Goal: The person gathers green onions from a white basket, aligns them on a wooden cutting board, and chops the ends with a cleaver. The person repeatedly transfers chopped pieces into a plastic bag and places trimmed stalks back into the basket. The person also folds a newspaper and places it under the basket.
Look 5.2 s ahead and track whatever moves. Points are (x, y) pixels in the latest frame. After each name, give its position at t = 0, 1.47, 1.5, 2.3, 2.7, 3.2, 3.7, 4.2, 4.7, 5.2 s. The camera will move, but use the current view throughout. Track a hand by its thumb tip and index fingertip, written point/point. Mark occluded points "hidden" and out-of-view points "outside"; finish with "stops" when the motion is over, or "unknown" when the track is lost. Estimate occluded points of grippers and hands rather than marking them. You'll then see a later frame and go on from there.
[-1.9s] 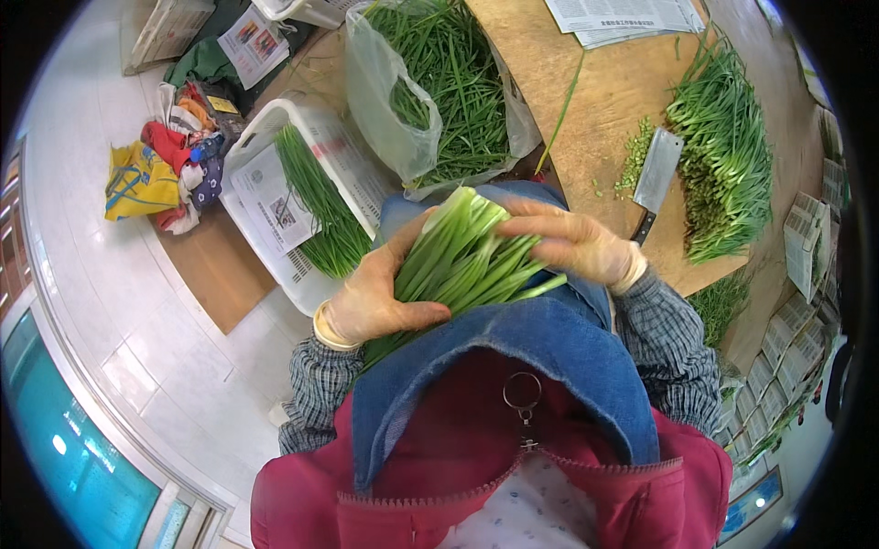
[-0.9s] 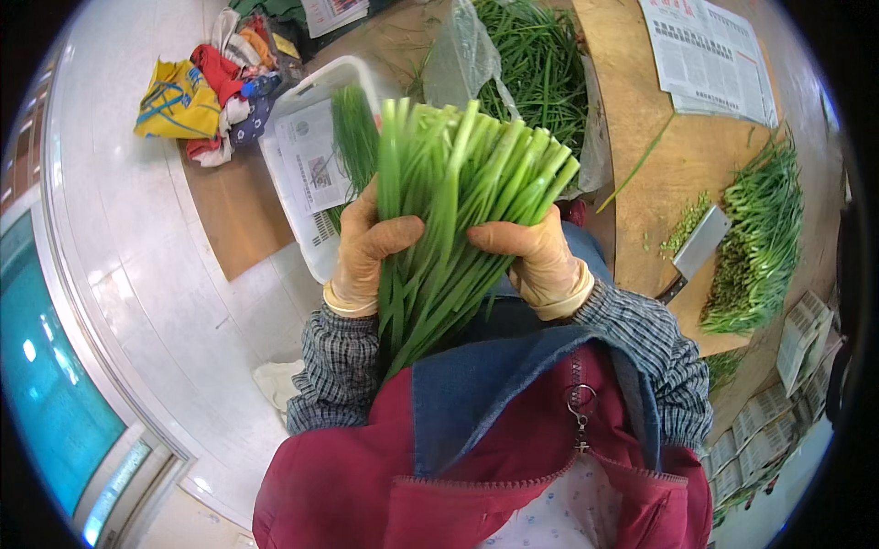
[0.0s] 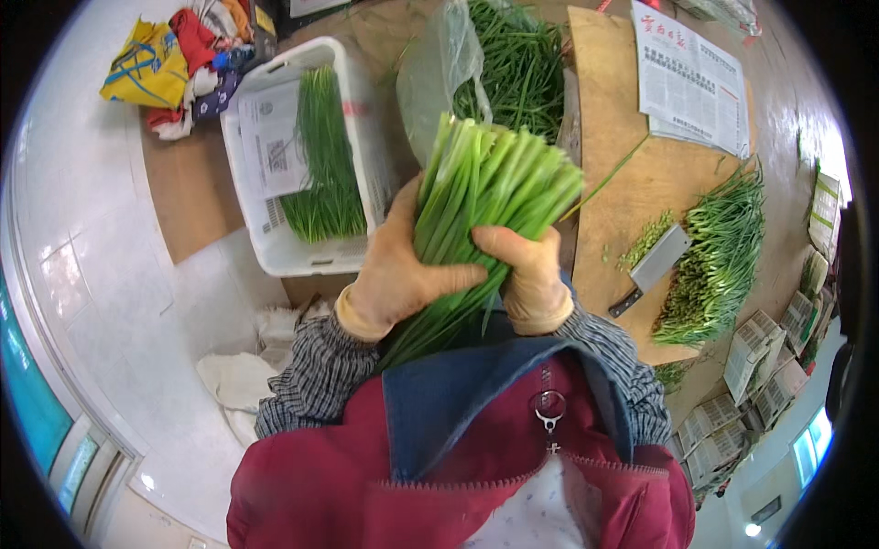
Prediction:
bunch of green onions: (474, 220) (272, 132) (271, 131) (311, 124) (314, 127) (276, 146) (306, 124) hidden hidden hidden
left hand: (477, 266)/(445, 186) (279, 129)/(279, 119) (278, 127)/(277, 118) (306, 106)/(284, 99) (304, 103)/(281, 99) (321, 136)/(302, 124) (442, 205)/(444, 196) (633, 216)/(632, 208) (710, 202)/(697, 194) (731, 249)/(716, 241)
right hand: (483, 231)/(476, 198) (273, 112)/(279, 110) (271, 109)/(277, 107) (295, 91)/(308, 88) (324, 101)/(324, 99) (303, 102)/(315, 100) (490, 191)/(489, 189) (672, 315)/(671, 308) (739, 287)/(727, 292) (728, 262)/(718, 277)

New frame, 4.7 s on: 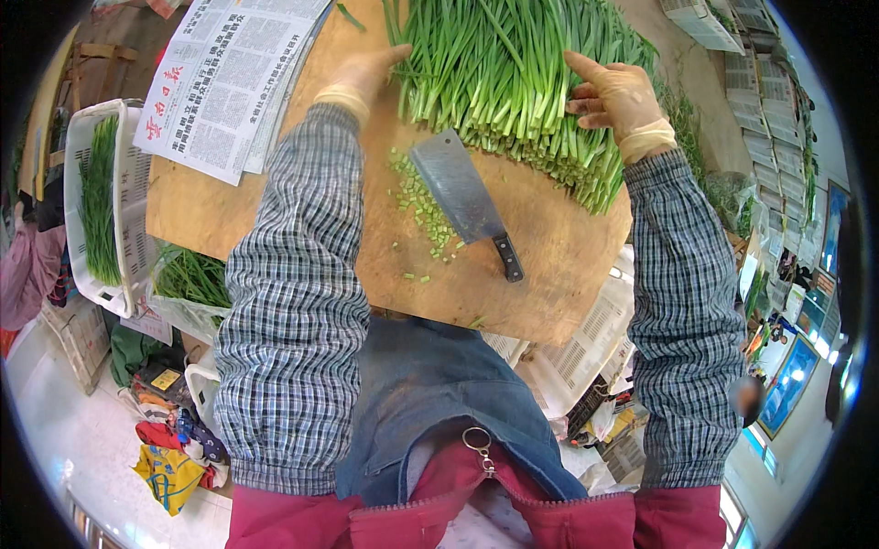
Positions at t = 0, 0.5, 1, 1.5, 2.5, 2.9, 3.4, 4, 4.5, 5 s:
bunch of green onions: (467, 48) (479, 49) (463, 56) (459, 56) (415, 61) (417, 64) (383, 57) (408, 23) (397, 15) (335, 187)
left hand: (407, 51)/(397, 65) (483, 49)/(475, 63) (511, 87)/(464, 71) (464, 84)/(458, 73) (411, 71)/(399, 58) (399, 59)/(398, 59) (398, 22)/(407, 15) (403, 36)/(410, 38) (408, 40)/(412, 27) (383, 333)/(367, 292)
right hand: (570, 54)/(577, 75) (513, 58)/(543, 80) (463, 12)/(484, 43) (510, 30)/(508, 50) (431, 5)/(440, 27) (439, 42)/(440, 72) (392, 2)/(392, 26) (438, 9)/(433, 37) outside/(398, 12) (335, 309)/(342, 269)

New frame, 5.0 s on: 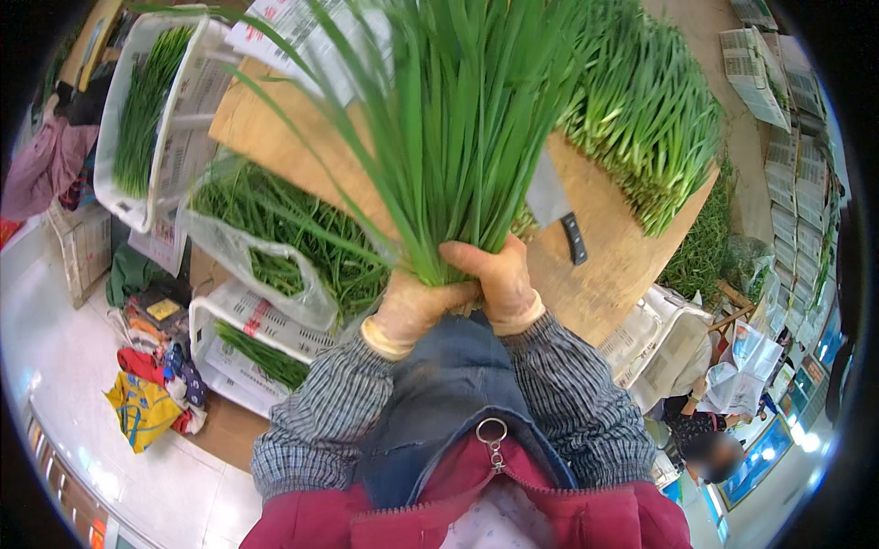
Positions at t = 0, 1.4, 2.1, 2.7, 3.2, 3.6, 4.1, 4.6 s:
bunch of green onions: (460, 137) (437, 212) (436, 212) (420, 230) (262, 200) (289, 225) (304, 159) (361, 198)
left hand: (480, 286)/(470, 243) (414, 279)/(423, 273) (428, 294)/(436, 268) (426, 316)/(432, 282) (367, 238)/(338, 180) (366, 210)/(346, 168) (387, 209)/(373, 167) (431, 223)/(445, 220)
right hand: (446, 248)/(452, 214) (452, 278)/(438, 266) (425, 311)/(427, 287) (417, 300)/(419, 275) (354, 296)/(339, 163) (384, 239)/(372, 170) (403, 227)/(379, 178) (405, 228)/(411, 201)

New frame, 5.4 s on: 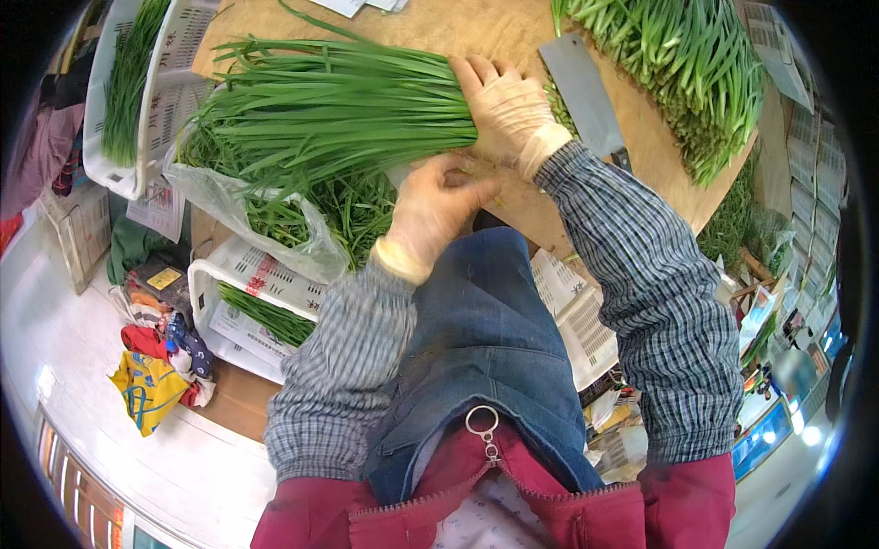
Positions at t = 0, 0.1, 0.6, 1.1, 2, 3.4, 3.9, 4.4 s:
bunch of green onions: (371, 110) (367, 108) (368, 101) (378, 94) (376, 95) (374, 96) (368, 99) (360, 88)
single green onion leaf: hidden hidden hidden hidden hidden (492, 121) (606, 135) (375, 186)
left hand: (489, 179)/(468, 151) (485, 192)/(458, 123) (453, 137)/(460, 47) (458, 139)/(470, 44) (458, 141)/(472, 46) (458, 144)/(463, 47) (453, 141)/(459, 45) (449, 125)/(457, 50)
right hand: (475, 123)/(462, 57) (471, 127)/(463, 58) (565, 129)/(576, 104) (488, 146)/(503, 128) (502, 136)/(509, 140) (492, 126)/(493, 122) (681, 178)/(683, 167) (504, 162)/(489, 144)

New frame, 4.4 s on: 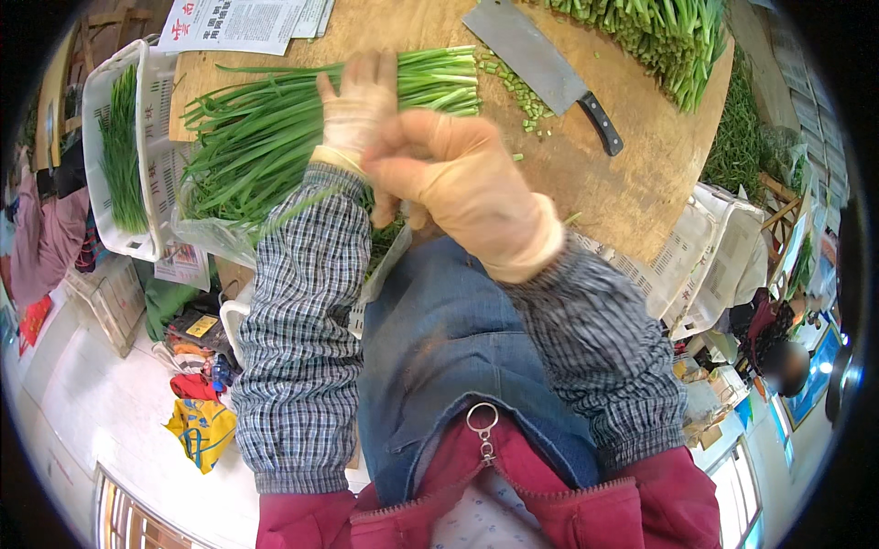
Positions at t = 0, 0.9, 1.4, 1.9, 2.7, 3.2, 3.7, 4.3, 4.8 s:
bunch of green onions: (316, 113) (328, 111) (336, 115) (339, 110) (342, 105) (335, 109) (327, 118) (329, 119) (330, 111)
black-handled steel cleaver: (536, 63) (536, 63) (536, 63) (548, 67) (527, 87) (511, 85) (486, 88) (483, 84) (477, 66)
left hand: (412, 122)/(393, 50) (415, 134)/(395, 46) (448, 132)/(447, 41) (450, 123)/(446, 45) (457, 123)/(447, 35) (454, 118)/(434, 49) (461, 110)/(433, 56) (463, 113)/(438, 55) (468, 116)/(442, 57)
right hand: (422, 145)/(407, 133) (489, 58)/(481, 37) (468, 67)/(464, 43) (588, 111)/(610, 85) (531, 163)/(538, 152) (502, 147)/(511, 148) (502, 167)/(510, 162) (493, 171)/(503, 163) (489, 154)/(503, 146)

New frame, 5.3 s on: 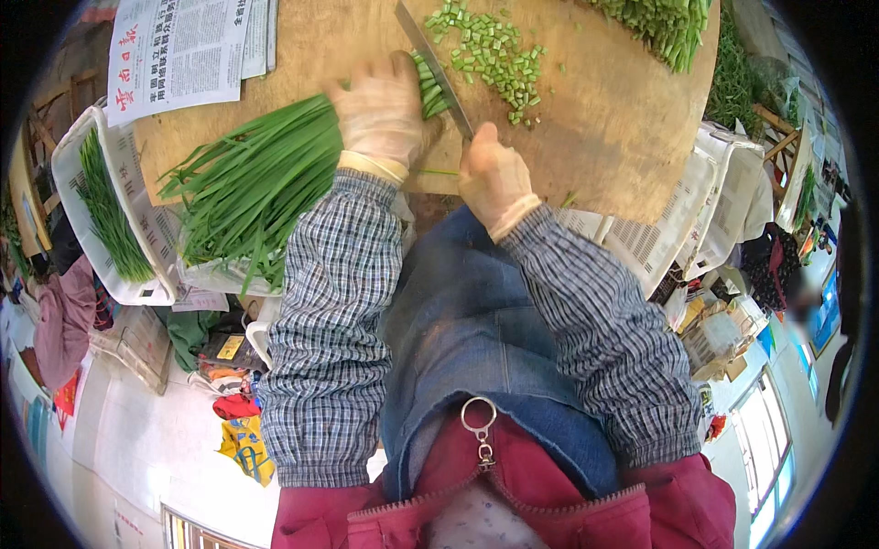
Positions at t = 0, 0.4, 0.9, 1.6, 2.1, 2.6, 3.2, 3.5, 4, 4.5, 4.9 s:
bunch of green onions: (295, 151) (290, 147) (291, 152) (296, 156) (338, 160) (288, 203) (339, 489) (354, 475) (418, 507) (423, 516) (421, 529)
black-handled steel cleaver: (437, 75) (414, 48) (519, 51) (539, 73) stops
left hand: (431, 117)/(396, 65) (417, 109)/(385, 61) (424, 112)/(389, 59) (428, 105)/(394, 55) (403, 105)/(360, 59) (310, 202)/(246, 124) (326, 512)/(287, 426) (358, 520)/(357, 430) outside/(398, 497) outside/(386, 499) outside/(384, 510)
right hand: (467, 157)/(479, 143) (441, 111)/(452, 101) (536, 111)/(548, 104) (419, 138)/(416, 117) (359, 136)/(360, 94) (276, 249)/(273, 146) (340, 492)/(307, 456) (377, 513)/(332, 474) (371, 537)/(348, 504) (341, 495)/(327, 474) outside/(353, 545)

